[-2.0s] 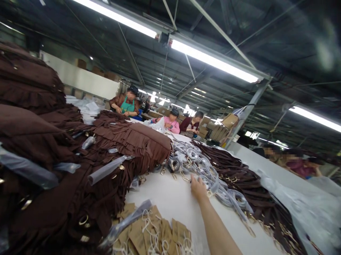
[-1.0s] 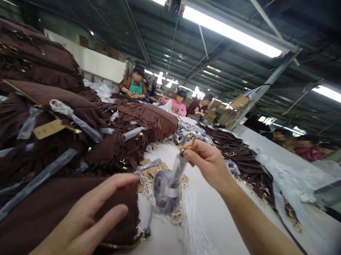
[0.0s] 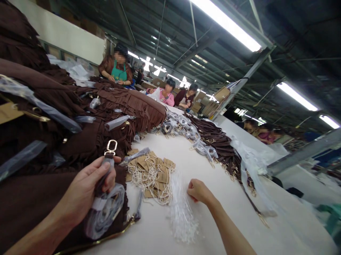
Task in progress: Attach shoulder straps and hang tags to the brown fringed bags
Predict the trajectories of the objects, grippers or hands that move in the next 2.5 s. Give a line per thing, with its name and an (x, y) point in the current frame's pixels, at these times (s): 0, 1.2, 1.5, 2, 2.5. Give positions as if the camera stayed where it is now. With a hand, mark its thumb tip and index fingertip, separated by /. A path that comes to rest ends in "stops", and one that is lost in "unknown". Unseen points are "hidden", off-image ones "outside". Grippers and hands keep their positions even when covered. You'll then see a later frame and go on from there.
coiled shoulder strap in plastic wrap: (105, 208) (97, 211) (96, 211) (98, 213) (91, 225)
thin clear plastic tag fastener: (186, 191) (144, 173) (126, 168) (123, 167) (127, 164)
left hand: (115, 161)/(117, 161) (112, 172)/(119, 167) (110, 169)/(118, 170) (111, 178)/(123, 166) (122, 160)/(124, 172)
right hand: (185, 188)/(188, 191) (146, 170)/(146, 179) (128, 168)/(136, 180) (124, 171)/(131, 181) (135, 169)/(130, 171)

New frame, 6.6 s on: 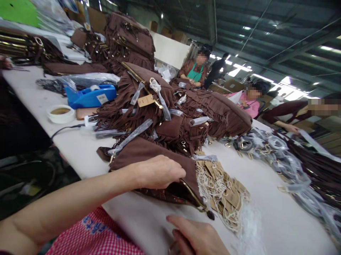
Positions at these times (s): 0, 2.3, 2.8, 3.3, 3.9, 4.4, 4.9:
coiled shoulder strap in plastic wrap: hidden (178, 231) (176, 223) (176, 225) (174, 231) (157, 225) (159, 223)
brown fringed bag: (157, 169) (165, 168) (162, 169) (161, 168) (162, 168) (157, 162) (161, 160)

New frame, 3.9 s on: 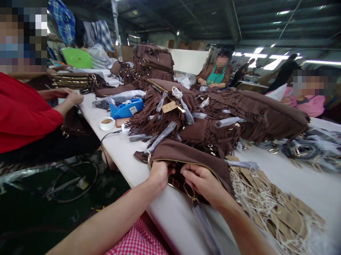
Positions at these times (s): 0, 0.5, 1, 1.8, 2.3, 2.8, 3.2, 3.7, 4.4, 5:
coiled shoulder strap in plastic wrap: (207, 231) (188, 221) (190, 220) (188, 218) (186, 216) (185, 209) (186, 200) (179, 184) (179, 189) (180, 191)
brown fringed bag: (189, 166) (184, 161) (187, 160) (185, 160) (188, 160) (187, 158) (189, 155) (184, 153) stops
thin clear plastic tag fastener: hidden hidden hidden hidden hidden (179, 162) (186, 162) (181, 161) (178, 163) (180, 163)
right hand: (183, 170)/(184, 177) (182, 167)/(184, 174) (185, 168)/(189, 174) (180, 169)/(182, 176) (177, 166)/(176, 172) (182, 161)/(180, 168) (188, 154)/(187, 161) (187, 158)/(184, 156) (180, 164)/(181, 158) (184, 160)/(179, 153)

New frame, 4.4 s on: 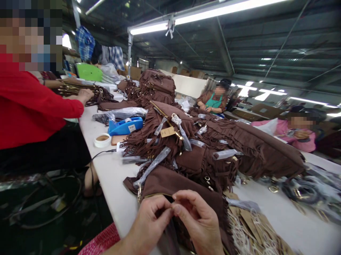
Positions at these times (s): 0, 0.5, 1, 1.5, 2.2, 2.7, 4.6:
coiled shoulder strap in plastic wrap: (170, 242) (171, 247) (168, 237) (164, 228) (168, 239) (168, 237) (184, 238)
brown fringed bag: (181, 191) (181, 191) (181, 191) (181, 191) (181, 191) (181, 191) (189, 214)
left hand: (175, 206)/(170, 222) (171, 208)/(176, 215) unknown
right hand: (175, 205)/(176, 198) (180, 202)/(175, 192) unknown

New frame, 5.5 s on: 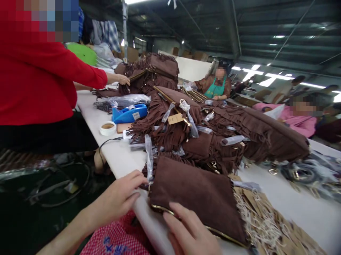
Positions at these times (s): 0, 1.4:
brown fringed bag: (194, 197) (189, 189)
left hand: (137, 191)/(148, 189) (182, 216)/(194, 222)
right hand: (175, 228)/(164, 219) outside/(241, 242)

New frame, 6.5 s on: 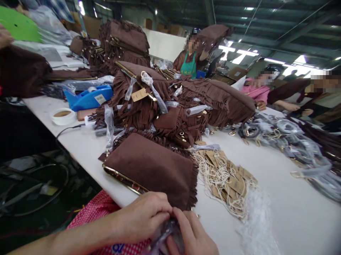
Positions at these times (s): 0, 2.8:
left hand: (168, 214)/(170, 229) (169, 203)/(165, 211)

